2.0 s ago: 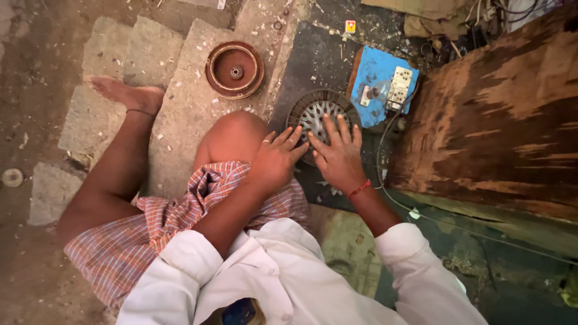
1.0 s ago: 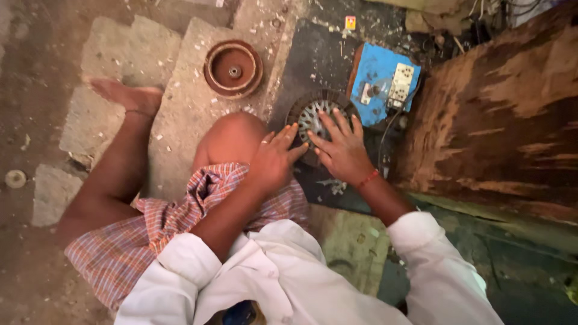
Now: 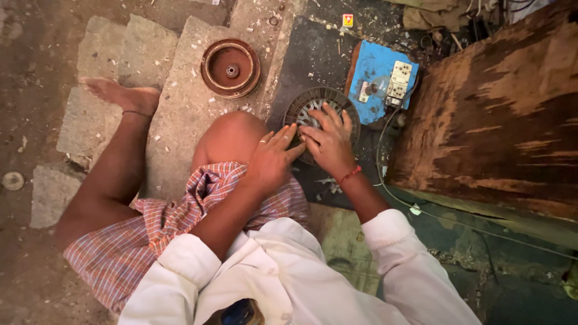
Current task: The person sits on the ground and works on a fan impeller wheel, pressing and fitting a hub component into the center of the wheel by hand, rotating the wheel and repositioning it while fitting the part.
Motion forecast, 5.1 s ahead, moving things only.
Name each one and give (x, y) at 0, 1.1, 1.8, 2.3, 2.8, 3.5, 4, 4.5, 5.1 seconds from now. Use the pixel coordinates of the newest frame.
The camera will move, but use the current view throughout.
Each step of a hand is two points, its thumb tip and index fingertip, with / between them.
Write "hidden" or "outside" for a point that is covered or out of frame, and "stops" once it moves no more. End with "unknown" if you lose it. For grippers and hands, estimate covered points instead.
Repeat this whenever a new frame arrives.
left hand: (287, 162)/(304, 143) (300, 170)/(300, 169) (301, 176)/(309, 167) (285, 158)/(295, 140) (287, 163)/(299, 144) (291, 162)/(305, 138) stops
right hand: (303, 137)/(302, 131) (312, 171)/(308, 169) (309, 169)/(304, 168) (321, 148)/(321, 146) (316, 143)/(319, 142) (320, 159)/(318, 139) (303, 169)/(315, 144) (298, 168)/(317, 140) (312, 171)/(322, 145)

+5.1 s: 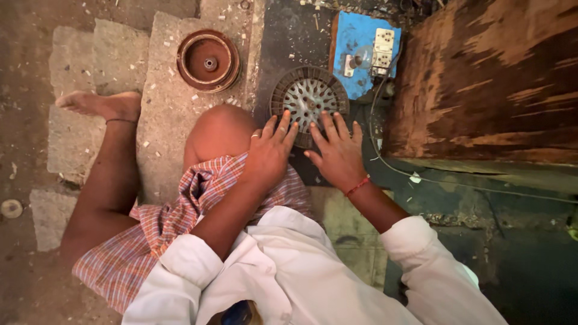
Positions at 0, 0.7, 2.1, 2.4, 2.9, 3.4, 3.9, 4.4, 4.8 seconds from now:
right hand: (307, 154)/(313, 126) (311, 145)/(310, 122) (312, 153)/(311, 129) (311, 154)/(309, 131) (311, 151)/(310, 129) (311, 150)/(308, 130) (303, 147)/(302, 126) (297, 152)/(303, 128) (289, 157)/(303, 126)

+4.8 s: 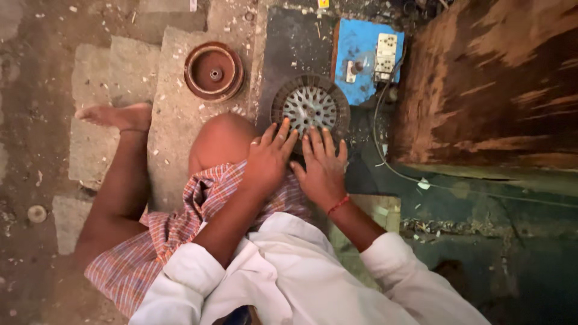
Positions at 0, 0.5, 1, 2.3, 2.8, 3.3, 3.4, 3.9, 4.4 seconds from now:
left hand: (289, 155)/(294, 129) (288, 154)/(295, 130) (288, 158)/(294, 131) (300, 142)/(300, 126) (311, 123)/(306, 114) (298, 117)/(284, 90) (297, 111)/(285, 92) (302, 111)/(295, 101) (321, 125)/(315, 111)
right hand: (292, 163)/(306, 133) (295, 158)/(308, 132) (292, 163)/(308, 132) (350, 135)/(353, 132) (351, 144)/(351, 141) (340, 121)/(340, 118) (336, 118)/(338, 115) (341, 115)/(342, 110) (328, 98)/(324, 90)

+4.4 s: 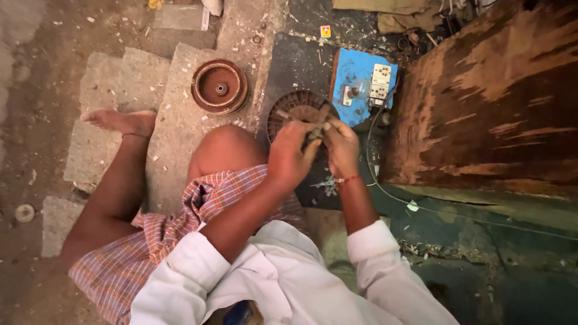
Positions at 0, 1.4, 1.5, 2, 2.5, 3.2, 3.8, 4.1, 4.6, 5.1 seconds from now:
slotted metal hub disc with shaft: (312, 129) (304, 125) (305, 123) (305, 125) (297, 128) (294, 131) (294, 126) (301, 128) (299, 130) (296, 135)
left hand: (317, 143)/(313, 129) (310, 144)/(296, 110) (310, 139)/(295, 103) (307, 122)/(298, 110) (298, 120)/(291, 105) (295, 124)/(289, 107) (295, 123)/(294, 108) (305, 123)/(301, 111) (301, 124)/(300, 109) (296, 132)/(292, 111)
right hand: (325, 118)/(322, 111) (315, 133)/(315, 125) (316, 130)/(316, 119) (315, 139)/(314, 138) (310, 142)/(306, 136) (303, 137)/(304, 138) (302, 130)/(302, 133) (310, 143)/(310, 143) (304, 138)/(305, 138) (301, 145)/(303, 144)

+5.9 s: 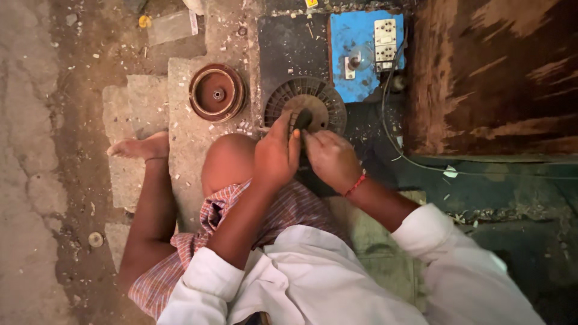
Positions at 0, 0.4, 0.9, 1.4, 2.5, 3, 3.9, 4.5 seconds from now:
slotted metal hub disc with shaft: (298, 131) (302, 134) (294, 136) (285, 139) (298, 139) stops
left hand: (296, 132)/(288, 109) (303, 134)/(295, 112) (289, 134)/(281, 114) (267, 130)/(271, 115) (298, 144)/(290, 122) (301, 147)/(292, 125) (297, 152)/(291, 132) (296, 149)/(291, 131)
right hand: (311, 144)/(306, 135) (308, 141)/(312, 144) (309, 141)/(298, 145) (303, 135)/(298, 140) (309, 147)/(309, 143) (311, 148)/(309, 143) (305, 149)/(305, 147) (304, 149)/(304, 146)

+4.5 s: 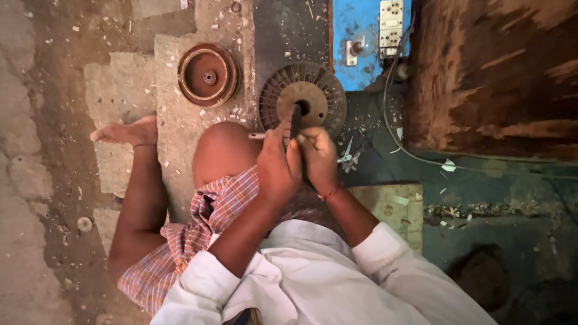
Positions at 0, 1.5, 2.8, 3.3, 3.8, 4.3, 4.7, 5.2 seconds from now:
slotted metal hub disc with shaft: (292, 132) (290, 131) (298, 100) (304, 102) (304, 126) (301, 127) (298, 123) (297, 124)
dark ribbed impeller wheel: (302, 107) (302, 107) (302, 107) (301, 108) (306, 127) stops
left hand: (293, 140)/(287, 120) (288, 140)/(286, 123) (304, 111)/(292, 80) (300, 67)/(299, 49) (294, 97)/(298, 90) (312, 120)/(291, 94) (306, 124)/(291, 90) (307, 131)/(290, 97)
right hand: (300, 138)/(300, 135) (297, 136)/(297, 133) (307, 101)/(306, 101) (313, 100)/(312, 101) (313, 131)/(312, 128) (315, 134)/(313, 131) (311, 131)/(308, 127) (306, 127)/(304, 130)

